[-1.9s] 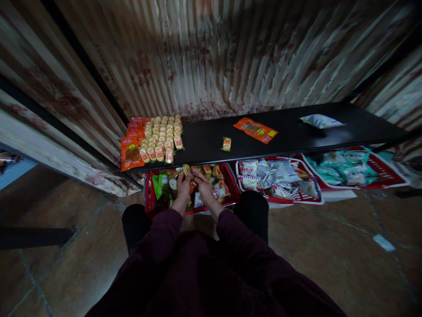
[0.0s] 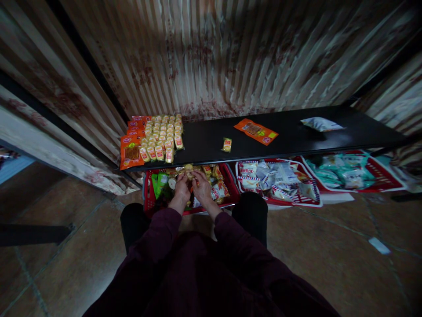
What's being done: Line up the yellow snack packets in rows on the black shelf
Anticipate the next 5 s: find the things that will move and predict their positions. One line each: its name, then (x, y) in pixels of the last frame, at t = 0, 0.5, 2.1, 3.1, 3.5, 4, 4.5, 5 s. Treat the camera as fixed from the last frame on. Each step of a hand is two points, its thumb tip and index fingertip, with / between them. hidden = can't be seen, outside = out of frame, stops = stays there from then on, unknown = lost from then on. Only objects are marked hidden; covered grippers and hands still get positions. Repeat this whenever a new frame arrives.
yellow snack packet with red label: (189, 173) (190, 171) (187, 166) (183, 150) (182, 148) (180, 146) stops
right hand: (194, 180)/(190, 172) (192, 178)/(190, 173) (191, 173)/(189, 168) (187, 158)/(185, 152) (186, 155)/(185, 150) stops

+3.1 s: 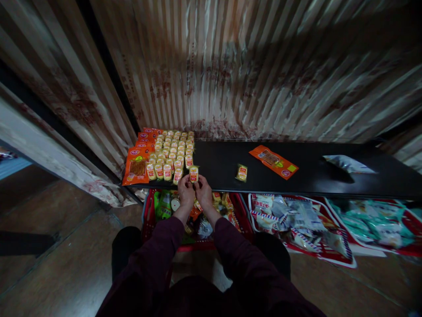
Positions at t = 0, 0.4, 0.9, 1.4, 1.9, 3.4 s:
right hand: (197, 183)/(195, 176) (195, 179)/(194, 173) (193, 176)/(192, 170) (193, 175)/(191, 170) (194, 175)/(192, 171) (195, 182)/(195, 176)

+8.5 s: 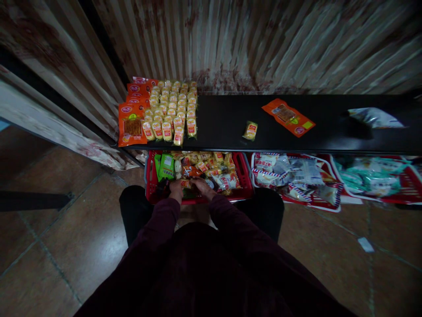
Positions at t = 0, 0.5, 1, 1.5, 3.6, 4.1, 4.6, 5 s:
yellow snack packet with red label: (186, 184) (186, 181) (194, 175) (197, 174) (200, 170) (199, 169) (198, 171) (199, 173)
left hand: (183, 179)/(180, 180) (180, 178)/(178, 179) (190, 178)/(187, 177) (196, 181)/(191, 176) unknown
right hand: (190, 180)/(190, 179) (193, 177)/(193, 175) (199, 175)/(201, 168) (201, 174)/(205, 170) (205, 172)/(205, 169) stops

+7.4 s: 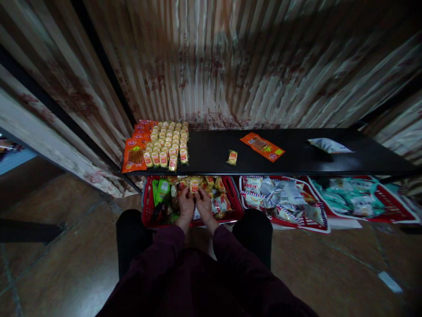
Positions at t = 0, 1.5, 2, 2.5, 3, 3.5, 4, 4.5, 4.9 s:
yellow snack packet with red label: (194, 186) (185, 160) stops
left hand: (192, 194)/(191, 187) (184, 172)/(184, 163) (183, 172)/(183, 163) (182, 171)/(184, 161) (182, 172)/(185, 163) (182, 172)/(185, 161) (182, 171)/(186, 161) (177, 173)/(177, 164) (176, 169)/(170, 160)
right hand: (197, 192)/(196, 188) (188, 166)/(187, 162) stops

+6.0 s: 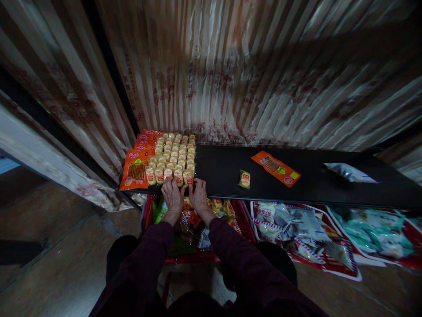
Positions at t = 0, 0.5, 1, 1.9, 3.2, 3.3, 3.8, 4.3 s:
left hand: (184, 185)/(176, 178) (183, 186)/(179, 177) (181, 186)/(179, 177) (180, 186)/(178, 174) stops
right hand: (192, 185)/(193, 180) (191, 183)/(193, 174) (185, 178)/(185, 171) (185, 177)/(192, 166) (187, 173)/(193, 162) (187, 173)/(193, 162) (186, 174)/(193, 163) (187, 178)/(195, 167)

